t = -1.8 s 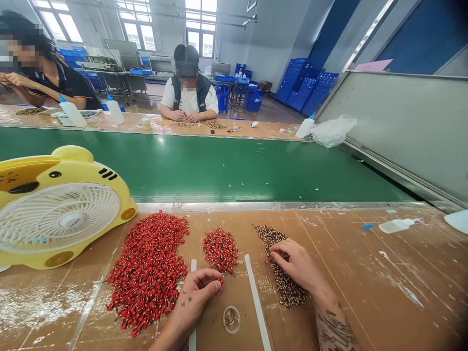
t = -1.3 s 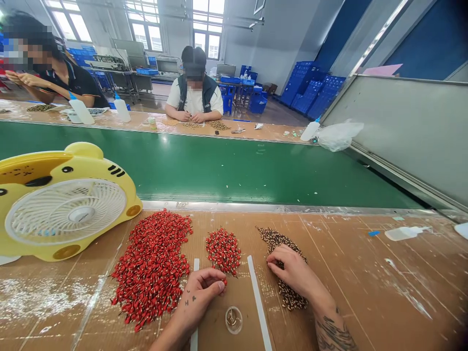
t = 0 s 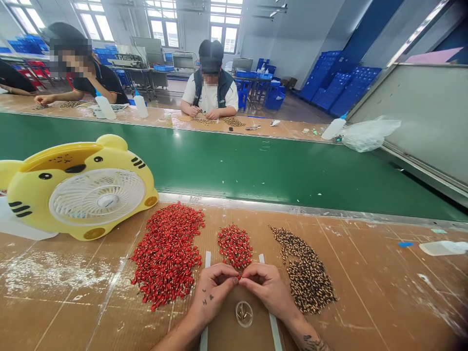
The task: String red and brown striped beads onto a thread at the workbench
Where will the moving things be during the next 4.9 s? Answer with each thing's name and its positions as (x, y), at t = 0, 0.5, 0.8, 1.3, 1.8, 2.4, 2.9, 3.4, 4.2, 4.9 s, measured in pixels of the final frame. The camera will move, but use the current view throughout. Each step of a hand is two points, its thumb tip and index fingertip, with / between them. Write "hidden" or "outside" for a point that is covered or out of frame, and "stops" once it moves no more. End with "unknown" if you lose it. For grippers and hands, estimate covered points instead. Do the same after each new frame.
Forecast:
thin wooden toothpick: (244, 311) (244, 311) (244, 311) (244, 311) (244, 311) (244, 311) hidden hidden (244, 312) (256, 300)
red bead: (238, 279) (239, 279) (239, 279) (236, 272) (223, 241) hidden hidden hidden hidden hidden
red bead: hidden hidden hidden hidden hidden hidden hidden (227, 266) (227, 272) (235, 277)
left hand: (237, 280)/(240, 280) (237, 280)/(241, 281) (237, 281)/(242, 279) (232, 273)/(240, 275) (217, 243)/(226, 244) (196, 255)/(198, 261) (195, 259)/(199, 255) (227, 268)/(228, 266) (227, 269)/(229, 265) (235, 277)/(233, 278)
right hand: (239, 278)/(243, 284) (242, 278)/(238, 283) (242, 279)/(241, 288) (239, 276)/(237, 280) (241, 280)/(240, 287) (239, 305)/(240, 305) unknown

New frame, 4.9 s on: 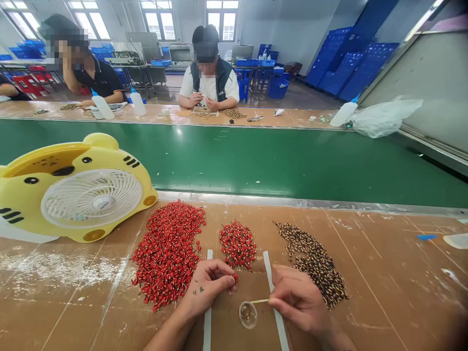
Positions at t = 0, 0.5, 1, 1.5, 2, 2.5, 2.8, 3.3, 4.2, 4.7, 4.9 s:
thin wooden toothpick: (259, 301) (258, 288) (257, 287) (254, 288) (250, 289) (251, 284) (264, 288) (248, 311) stops
red bead: (235, 278) (244, 283) (244, 283) (243, 281) (238, 278) (252, 276) (252, 276) (244, 276) (230, 275) (230, 277) (232, 279)
left hand: (237, 278)/(234, 278) (241, 285)/(243, 290) (241, 286)/(244, 293) (237, 283)/(244, 290) (229, 278)/(237, 284) (227, 267)/(227, 265) (224, 266)/(226, 269) (251, 279)/(249, 286) (230, 277)/(230, 272) (230, 280)/(230, 275) (232, 281)/(232, 279)
right hand: (271, 300)/(272, 305) (271, 289)/(272, 296) (269, 287)/(270, 295) (266, 289)/(268, 297) (266, 297)/(262, 299) (267, 290)/(266, 295) (279, 290)/(281, 296) (284, 273)/(288, 287) (291, 255)/(287, 257) (289, 252)/(287, 255) (289, 250)/(283, 246)

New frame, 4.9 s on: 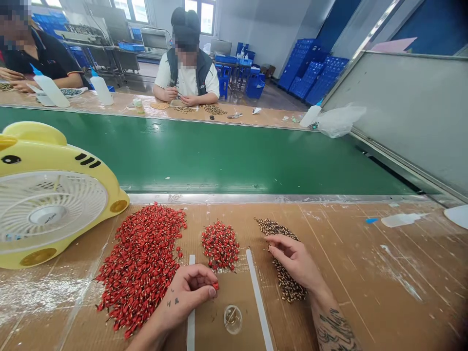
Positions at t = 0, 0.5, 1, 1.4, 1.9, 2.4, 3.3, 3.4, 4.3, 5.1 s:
red bead: (216, 287) (217, 281) (222, 277) (224, 279) (226, 281) (225, 284) (227, 285) (228, 292) (224, 284) (223, 276)
brown striped bead: (268, 246) (246, 267) (226, 276) (226, 278) hidden hidden (229, 286) (229, 286) (227, 286) (226, 276)
left hand: (215, 289)/(215, 285) (219, 284)/(218, 278) (219, 280)/(226, 280) (219, 280)/(228, 280) (219, 281)/(230, 283) (223, 284)/(228, 286) (220, 290)/(228, 294) (219, 296)/(231, 300) (223, 286)/(225, 290) (220, 279)/(222, 282)
right hand: (269, 247)/(264, 243) (247, 264)/(244, 265) (228, 277)/(228, 281) (230, 280)/(229, 282) (230, 283)/(229, 287) (228, 286)/(227, 288) (231, 288)/(226, 290) (231, 293)/(225, 293) (229, 287)/(225, 286) (229, 275)/(227, 280)

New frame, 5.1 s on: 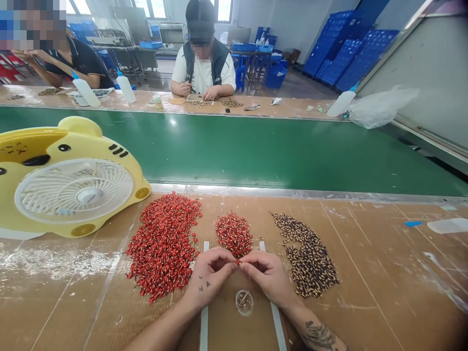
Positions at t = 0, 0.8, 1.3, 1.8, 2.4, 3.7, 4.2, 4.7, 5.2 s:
thin wooden toothpick: (244, 299) (244, 299) (244, 299) (244, 299) (245, 300) (244, 303) (254, 296) (250, 276) (246, 271)
red bead: hidden hidden hidden hidden (208, 232) (232, 271) (235, 271) (238, 273) (235, 269)
left hand: (233, 265)/(235, 268) (185, 235)/(190, 240) (193, 242)/(199, 241) (202, 240)/(207, 242) (205, 242)/(206, 251) (232, 275)/(232, 270) (236, 273)/(237, 271) (240, 276)/(241, 275) (239, 271)/(238, 269)
right hand: (243, 263)/(241, 267) (270, 239)/(265, 242) (253, 272)/(248, 270) unknown

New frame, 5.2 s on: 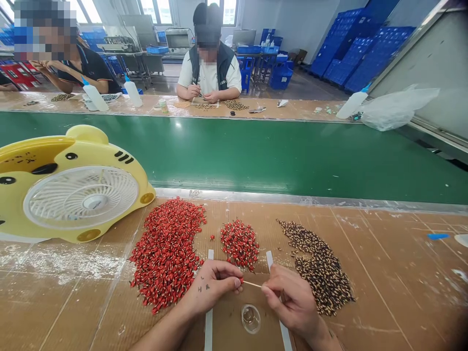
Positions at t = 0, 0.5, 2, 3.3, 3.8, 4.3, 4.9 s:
thin wooden toothpick: (252, 284) (256, 315) (249, 315) stops
red bead: (241, 281) (242, 278) (243, 279) hidden hidden (240, 274) (227, 252)
right hand: (266, 287)/(267, 296) (266, 304)/(274, 313) (247, 279)/(249, 283) unknown

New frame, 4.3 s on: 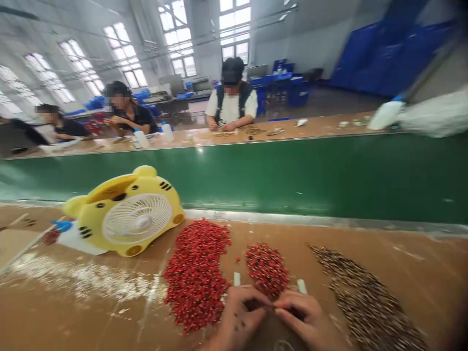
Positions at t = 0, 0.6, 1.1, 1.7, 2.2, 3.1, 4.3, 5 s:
thin wooden toothpick: outside outside outside outside outside (293, 350) (295, 330) outside
red bead: (272, 307) (256, 279) hidden hidden hidden hidden hidden hidden
red bead: hidden hidden hidden hidden (264, 312) (276, 311) (275, 307) (274, 307)
left hand: (273, 314)/(277, 315) (255, 280)/(260, 281) (236, 264)/(239, 269) (237, 271)/(245, 273) (266, 317)/(268, 315) (279, 316)/(280, 311) (277, 312)/(275, 309) (278, 312)/(275, 307)
right hand: (277, 315)/(276, 323) (284, 306)/(282, 315) outside/(282, 347) outside/(281, 348) outside (301, 348)/outside (307, 326)/outside (344, 292)/(336, 290)

